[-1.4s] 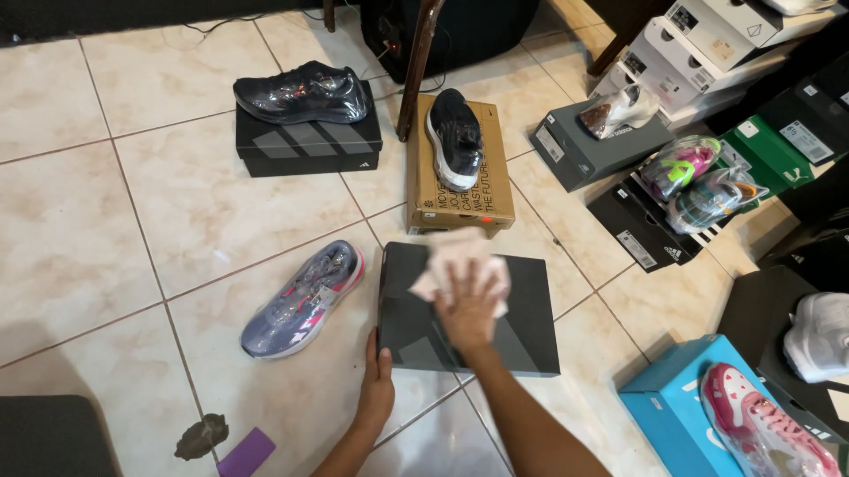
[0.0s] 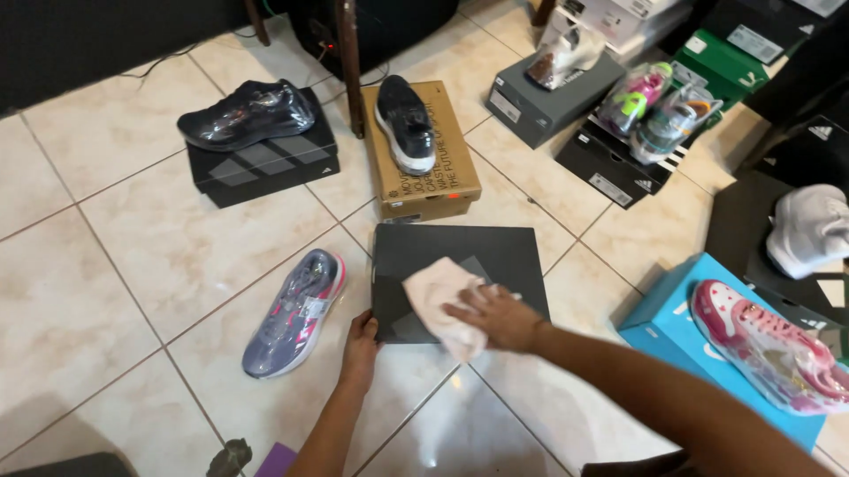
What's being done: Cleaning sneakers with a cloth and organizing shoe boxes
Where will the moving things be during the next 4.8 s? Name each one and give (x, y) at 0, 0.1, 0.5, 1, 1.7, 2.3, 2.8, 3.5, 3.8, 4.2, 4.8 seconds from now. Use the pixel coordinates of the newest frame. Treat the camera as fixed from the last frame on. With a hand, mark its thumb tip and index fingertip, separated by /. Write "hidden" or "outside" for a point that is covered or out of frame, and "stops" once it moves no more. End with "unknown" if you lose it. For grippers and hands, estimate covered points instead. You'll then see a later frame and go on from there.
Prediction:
pale pink cloth: (448, 305) (484, 307) (472, 300) (425, 245) (466, 227) (478, 233) (397, 298) (386, 284) (488, 228) (453, 248) (540, 292)
purple-gray sneaker with pink stripes: (295, 314) (295, 314) (295, 314) (295, 314) (295, 314) (295, 314) (295, 314) (295, 314) (295, 314) (293, 302) (280, 285)
left hand: (375, 315)/(371, 308) (371, 316)/(369, 309) (368, 298)/(358, 298) (386, 305)/(348, 288) (386, 317)/(347, 290) (382, 328)/(350, 293) (375, 328)/(337, 295) (370, 320)/(363, 306) (339, 304)/(288, 285) (306, 342)/(257, 318) (290, 314)/(267, 313)
right hand: (482, 340)/(442, 307) (518, 343)/(479, 309) (493, 341)/(467, 306) (431, 286)/(421, 246) (450, 269)/(453, 225) (452, 260)/(470, 221) (440, 322)/(394, 298) (418, 309)/(378, 281) (474, 259)/(479, 218) (439, 282)/(445, 239) (551, 328)/(547, 295)

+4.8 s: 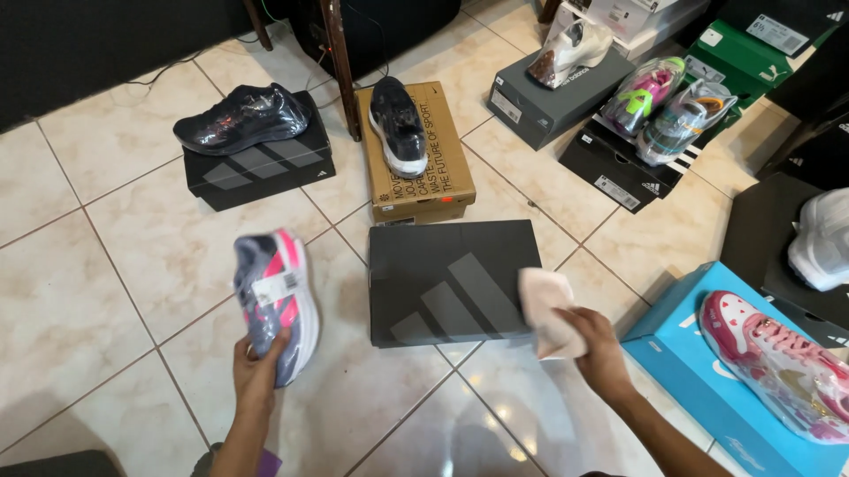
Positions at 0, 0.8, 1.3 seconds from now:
pale pink cloth: (549, 311) (586, 347) (569, 355)
purple-gray sneaker with pink stripes: (275, 305) (468, 291) (468, 291)
large black Adidas shoe box with gray stripes: (456, 284) (456, 284) (473, 310)
left hand: (284, 335)/(263, 334) (398, 288)/(367, 267) (378, 334)/(386, 328)
right hand: (562, 351)/(557, 314) (595, 321)/(575, 344) (571, 330)/(561, 338)

